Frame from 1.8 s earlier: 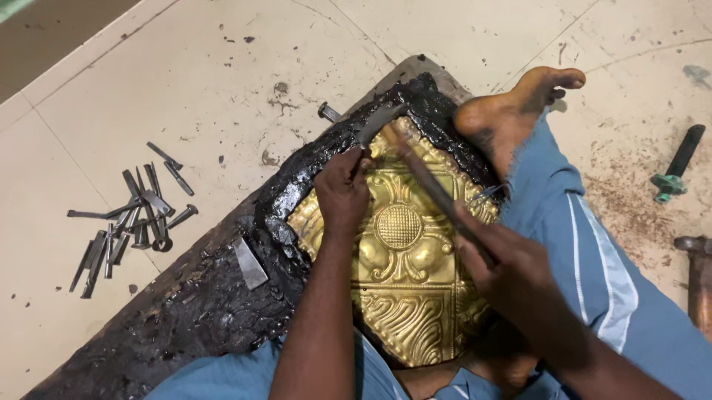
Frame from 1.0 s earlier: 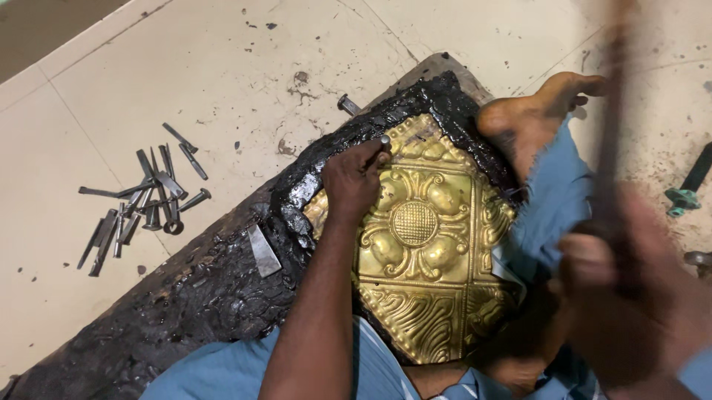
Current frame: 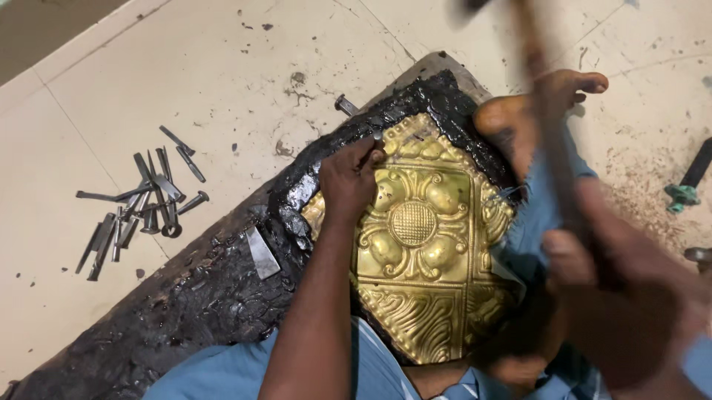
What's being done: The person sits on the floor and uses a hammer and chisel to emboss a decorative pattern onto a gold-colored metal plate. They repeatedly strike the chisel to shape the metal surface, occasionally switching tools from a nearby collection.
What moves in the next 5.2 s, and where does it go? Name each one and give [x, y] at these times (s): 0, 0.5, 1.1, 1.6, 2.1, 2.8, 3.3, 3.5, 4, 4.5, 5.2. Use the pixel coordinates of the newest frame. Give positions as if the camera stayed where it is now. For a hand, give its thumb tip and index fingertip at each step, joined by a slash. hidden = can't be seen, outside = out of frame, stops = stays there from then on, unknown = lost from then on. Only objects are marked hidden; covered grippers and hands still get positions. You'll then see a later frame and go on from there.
wooden-handled hammer: [553, 139] [628, 127] [489, 130] [439, 179] [498, 155] [594, 171] [696, 188] [430, 180] [436, 174] [440, 171] [437, 176]
left hand: [381, 149]/[379, 138] [381, 155]/[376, 145] [379, 153]/[377, 148] [377, 155]/[369, 144] [375, 152]/[373, 149] [372, 154]/[367, 145] [373, 154]/[370, 144] [368, 155]/[367, 144] [371, 154]/[367, 142] [366, 149]/[363, 138] [365, 150]/[368, 146]
right hand: [563, 247]/[573, 220] [591, 236]/[640, 190] [505, 222]/[513, 194] [476, 246]/[474, 201] [528, 239]/[545, 198] [559, 236]/[570, 206] [541, 251]/[556, 211] [464, 250]/[462, 207] [472, 240]/[470, 194] [485, 249]/[482, 211] [467, 246]/[466, 200]

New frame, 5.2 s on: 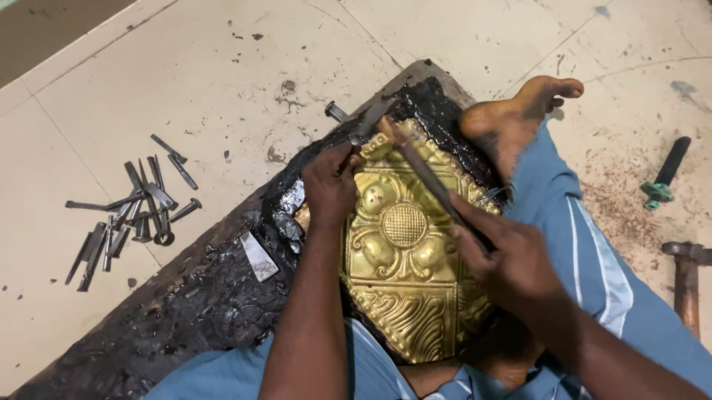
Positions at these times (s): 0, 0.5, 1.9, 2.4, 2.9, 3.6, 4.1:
wooden-handled hammer: [425, 176] [447, 146] [441, 273] [442, 274] [442, 275] [430, 293] [432, 295]
thin dark chisel: [354, 152] [354, 156] [329, 260] stops
round-headed steel punch: [185, 211] [185, 211] [185, 211] [204, 201] [227, 188] hidden hidden
left hand: [355, 154]/[357, 150] [353, 161]/[349, 150] [284, 215]/[270, 211] [206, 208]/[208, 207] [245, 190]/[242, 180] [347, 221]/[330, 215] [352, 256]/[344, 241]
right hand: [456, 242]/[453, 198] [469, 222]/[474, 181] [477, 277]/[476, 253] unknown

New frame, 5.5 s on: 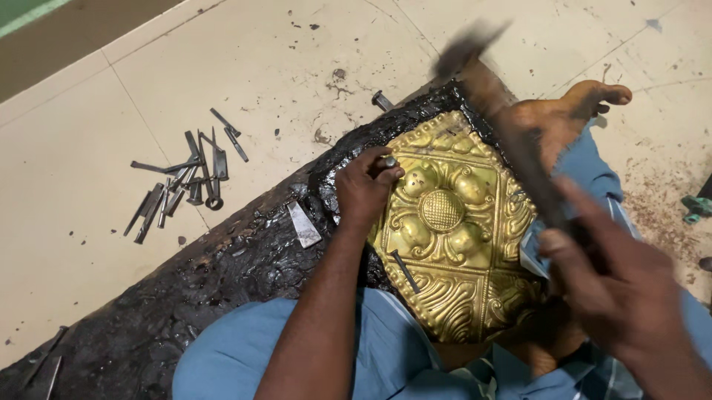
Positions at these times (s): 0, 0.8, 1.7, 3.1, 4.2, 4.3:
wooden-handled hammer: [521, 150] [458, 182] [505, 138] hidden [458, 169] [513, 122]
round-headed steel punch: [387, 163] [381, 170] [382, 184] [392, 159] [397, 156] [400, 154]
left hand: [398, 171]/[389, 151] [396, 170]/[373, 143] [397, 178]/[369, 160] [404, 165]/[385, 135] [408, 167]/[396, 126] [409, 167]/[397, 124]
right hand: [553, 250]/[569, 202] [506, 246]/[498, 204] [551, 254]/[562, 202] [522, 222]/[521, 186] [539, 216]/[540, 196] [564, 209]/[567, 189]

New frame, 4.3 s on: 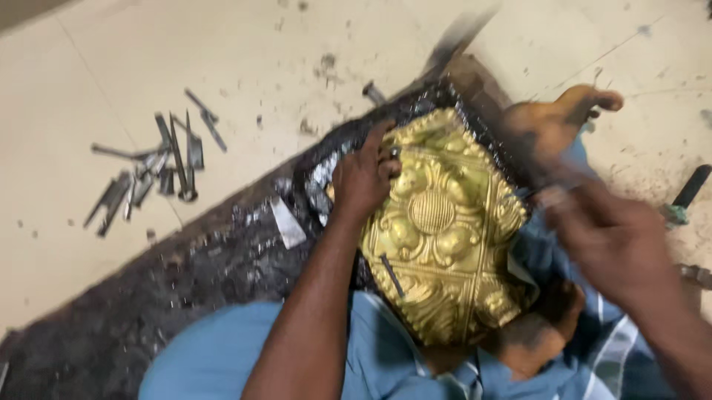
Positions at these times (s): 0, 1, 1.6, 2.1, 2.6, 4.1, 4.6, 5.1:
wooden-handled hammer: [510, 128] [456, 196] [666, 192] [480, 207] [399, 78] [529, 206] [484, 214] [477, 200]
round-headed steel punch: [392, 156] [394, 161] [394, 178] [399, 176] [339, 142] [372, 158] [393, 181] [394, 173]
left hand: [400, 168]/[390, 123] [401, 171]/[397, 130] [397, 180]/[400, 144] [398, 182]/[407, 140] [352, 144]/[328, 105] [387, 162]/[381, 132] [405, 177]/[415, 153] [401, 177]/[394, 125]
right hand: [556, 221]/[559, 200] [517, 267]/[520, 227] [574, 273]/[597, 237] [505, 284]/[511, 246] [430, 111]/[426, 88] [510, 263]/[512, 247] [498, 270]/[507, 225] [500, 272]/[505, 230]

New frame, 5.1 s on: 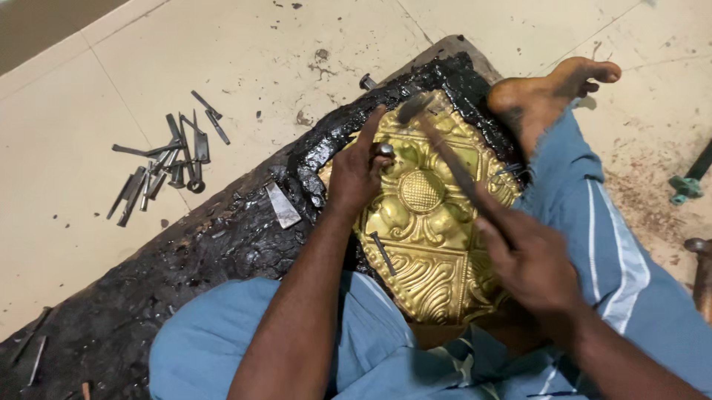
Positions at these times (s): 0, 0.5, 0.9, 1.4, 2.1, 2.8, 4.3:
wooden-handled hammer: [456, 169] [571, 161] [518, 184] [502, 170] [452, 182] [499, 183] hidden
round-headed steel punch: [383, 151] [386, 154] [381, 158] [382, 154] [381, 153] [382, 118] [393, 122]
left hand: [391, 155]/[378, 103] [385, 163]/[382, 115] [381, 166]/[377, 116] [384, 163]/[379, 113] [383, 158]/[381, 107] [392, 123]/[389, 98] [399, 130]/[377, 90]
right hand: [482, 238]/[484, 196] [553, 223]/[584, 191] [506, 244]/[511, 230] [518, 248]/[533, 209] [479, 247]/[481, 203] [513, 242]/[521, 210] [606, 144]/[612, 102]

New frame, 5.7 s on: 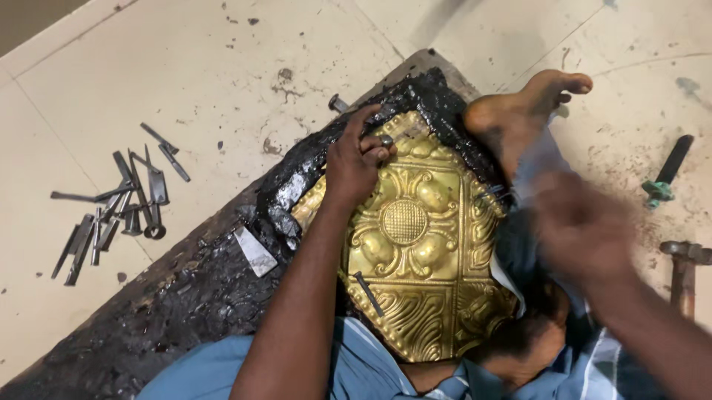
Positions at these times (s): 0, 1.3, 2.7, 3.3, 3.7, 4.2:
wooden-handled hammer: hidden [522, 190] [510, 136] [441, 200] [452, 202] [513, 170]
round-headed steel punch: [383, 143] [373, 132] [375, 161] [379, 163] [380, 163] [383, 155]
left hand: [384, 149]/[378, 105] [370, 146]/[363, 110] [377, 170]/[369, 135] [380, 172]/[370, 135] [382, 176]/[372, 135] [387, 171]/[377, 127]
right hand: [547, 191]/[558, 200] [525, 254]/[548, 206] [538, 240]/[550, 196] [504, 273]/[496, 228] [504, 270]/[502, 233] [532, 258]/[548, 222]

